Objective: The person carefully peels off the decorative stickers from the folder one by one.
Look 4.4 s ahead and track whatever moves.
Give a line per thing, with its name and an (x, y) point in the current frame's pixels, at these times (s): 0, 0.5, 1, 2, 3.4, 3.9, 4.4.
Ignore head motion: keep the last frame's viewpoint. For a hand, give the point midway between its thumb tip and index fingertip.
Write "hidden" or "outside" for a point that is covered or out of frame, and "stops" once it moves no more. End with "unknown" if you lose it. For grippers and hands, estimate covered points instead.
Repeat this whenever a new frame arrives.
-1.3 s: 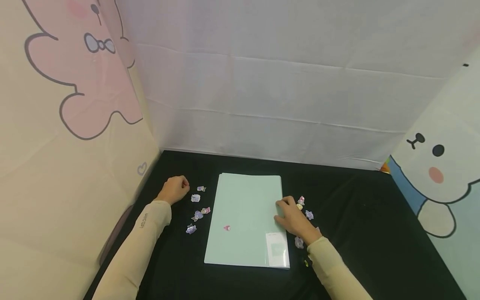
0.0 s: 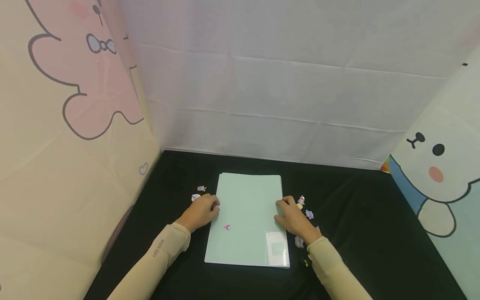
left hand: (218, 208) (226, 221) (227, 229) stops

